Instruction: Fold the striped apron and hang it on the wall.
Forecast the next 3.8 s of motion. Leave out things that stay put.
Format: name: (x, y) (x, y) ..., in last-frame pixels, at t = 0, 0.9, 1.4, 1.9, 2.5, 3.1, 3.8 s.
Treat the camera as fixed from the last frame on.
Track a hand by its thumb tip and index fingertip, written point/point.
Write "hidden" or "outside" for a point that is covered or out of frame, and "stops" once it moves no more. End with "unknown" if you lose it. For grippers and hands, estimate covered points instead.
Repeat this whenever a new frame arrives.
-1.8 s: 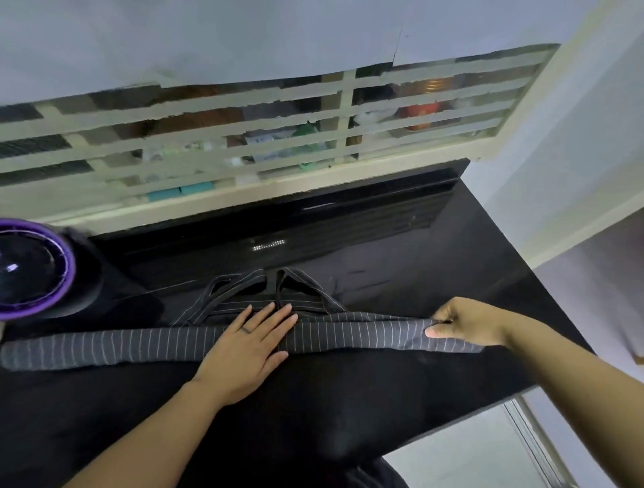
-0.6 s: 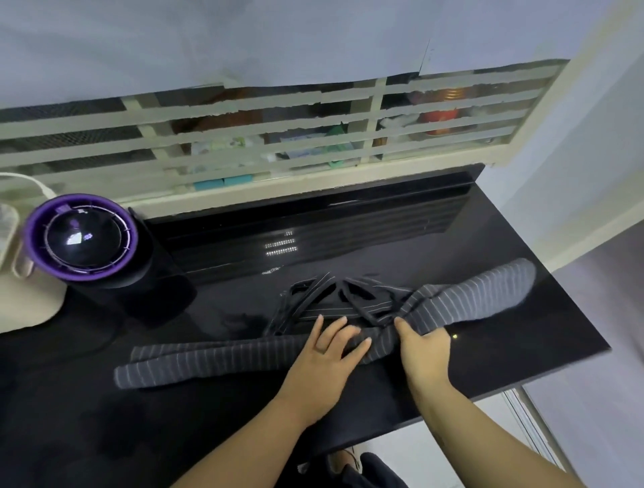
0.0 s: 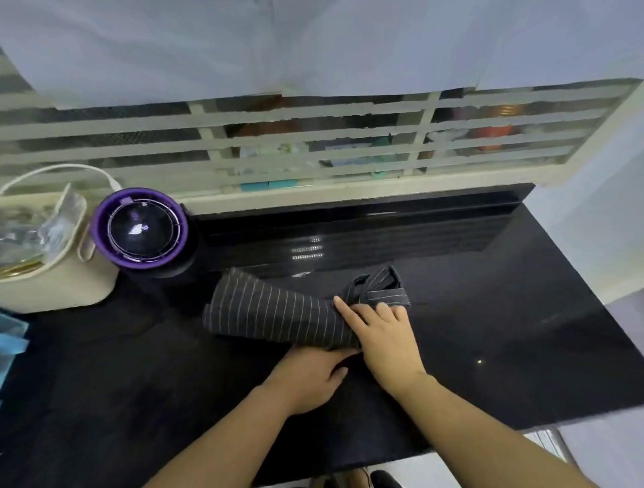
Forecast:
gray striped apron: (312, 314) (306, 326) (307, 337) (303, 345) (306, 344) (319, 341) (299, 342)
left hand: (348, 363)/(362, 337) (255, 305)/(252, 304) (243, 302)/(258, 300) (182, 309)/(251, 301) (199, 298)/(248, 302) (228, 303)/(246, 301) (226, 309)/(225, 305)
right hand: (365, 341)/(344, 294) (347, 365)/(317, 323) (238, 312)/(260, 281) (229, 320)/(233, 326) (228, 315)/(239, 313) (292, 339)/(311, 335) (286, 324)/(309, 322)

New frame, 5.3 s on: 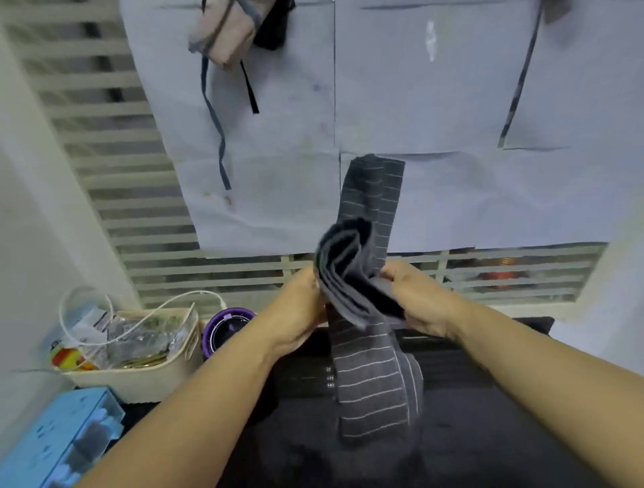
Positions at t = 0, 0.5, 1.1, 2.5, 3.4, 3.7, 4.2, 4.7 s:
gray striped apron: (364, 297) (362, 310) (397, 298) (359, 290) (353, 277) (347, 274) (354, 277) (356, 283)
left hand: (344, 282)/(360, 275) (352, 311)/(372, 349) (383, 306)/(369, 250) (353, 311)/(356, 296) (325, 287)/(320, 250) (339, 279)/(323, 232) (345, 300)/(338, 240) (358, 308)/(349, 258)
right hand: (349, 291)/(345, 285) (367, 257)/(353, 247) (419, 310)/(388, 250) (427, 309)/(380, 312) (547, 248)/(525, 251) (414, 329)/(400, 314) (413, 297)/(403, 301) (461, 266)/(427, 207)

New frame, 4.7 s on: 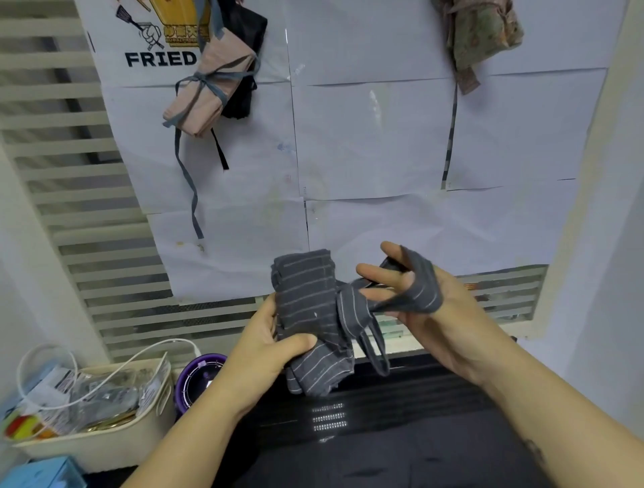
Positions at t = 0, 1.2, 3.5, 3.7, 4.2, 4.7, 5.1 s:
gray striped apron: (316, 322) (307, 315) (321, 281) (328, 289) (361, 328) (354, 359) (313, 362)
left hand: (321, 345)/(313, 298) (311, 328)/(305, 295) (324, 290)/(316, 278) (344, 294)/(328, 278) (316, 345)/(321, 313) (347, 383)/(364, 334) (325, 325)/(327, 329)
right hand: (388, 304)/(371, 251) (340, 351)/(349, 348) (313, 357)/(318, 337) (347, 309)/(350, 295) (378, 316)/(379, 291) (353, 341)/(351, 303) (359, 389)/(353, 345)

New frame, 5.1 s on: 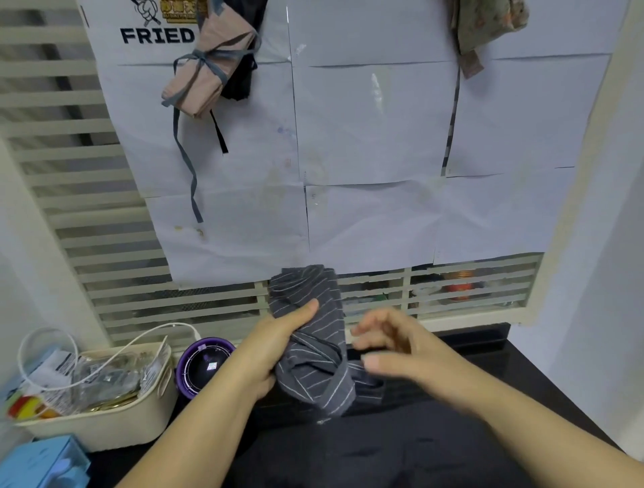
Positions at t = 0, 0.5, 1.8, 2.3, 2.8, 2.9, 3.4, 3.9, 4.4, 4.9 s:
gray striped apron: (314, 342) (339, 371) (345, 366) (382, 349) (402, 319) (398, 320) (391, 304) (388, 317) (387, 326) (410, 366)
left hand: (326, 306)/(327, 310) (345, 349)/(358, 362) (346, 351)/(353, 341) (371, 359)/(397, 298) (335, 351)/(329, 360) (332, 348)/(326, 358) (335, 276)/(340, 272) (383, 306)/(371, 260) (390, 316)/(381, 262) (415, 351)/(389, 316)
right hand: (360, 366)/(353, 326) (384, 317)/(389, 321) (352, 329)/(336, 342) (360, 321)/(348, 322) (398, 296)/(386, 294) (396, 297)/(381, 291) (391, 294)/(374, 272) (372, 312)/(359, 289) (369, 316)/(370, 311) (382, 356)/(394, 354)

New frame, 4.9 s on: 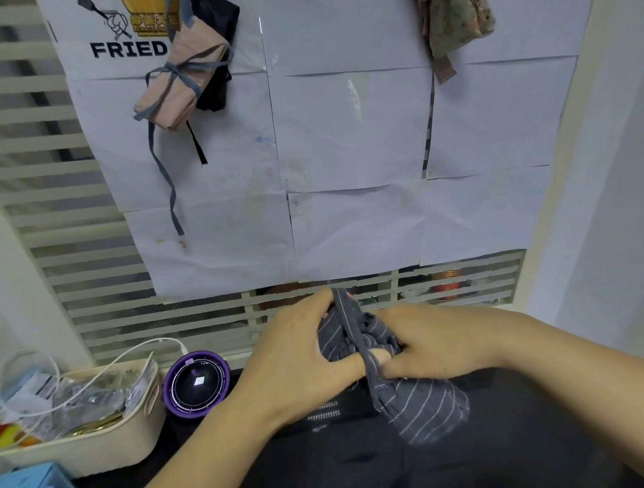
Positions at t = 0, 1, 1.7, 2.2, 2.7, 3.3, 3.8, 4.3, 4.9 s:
gray striped apron: (390, 374) (380, 339) (271, 254) (341, 298) (358, 271) (369, 228) (387, 255) (363, 240) (319, 249)
left hand: (393, 359)/(367, 325) (345, 308)/(344, 255) (244, 269)/(247, 267) (304, 318)/(282, 235) (323, 309)/(352, 264) (327, 225)/(328, 213) (375, 217)/(408, 232) (369, 236)/(356, 210) (320, 241)/(311, 217)
right hand: (364, 365)/(375, 363) (375, 308)/(381, 303) (396, 322)/(378, 309) (405, 251)/(402, 246) (398, 75)/(385, 102) outside (378, 104)/(387, 89) (419, 168)/(439, 145) (468, 142)/(421, 138)

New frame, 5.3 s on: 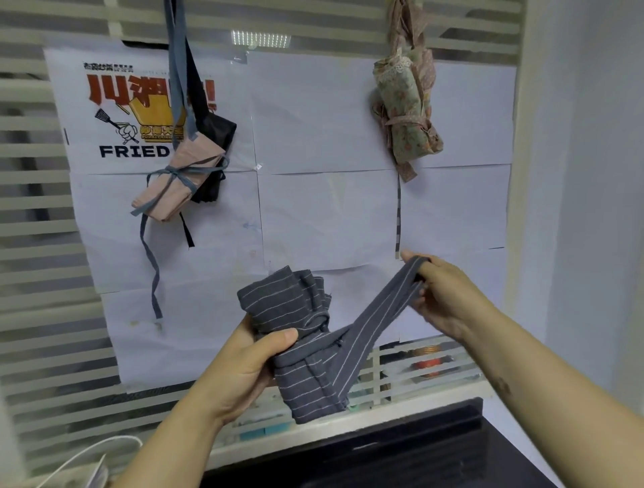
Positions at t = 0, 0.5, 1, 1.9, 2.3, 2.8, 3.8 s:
gray striped apron: (302, 344) (321, 358) (334, 363) (361, 324) (376, 215) outside (405, 31)
left hand: (307, 351)/(299, 308) (325, 357)/(330, 311) (352, 371)/(337, 310) (350, 355)/(350, 276) (353, 201)/(340, 180) (426, 2)/outside (397, 21)/(393, 30)
right hand: (394, 258)/(393, 259) (320, 339)/(314, 300) (311, 321)/(311, 308) (359, 244)/(348, 231) (376, 135)/(368, 128) outside outside

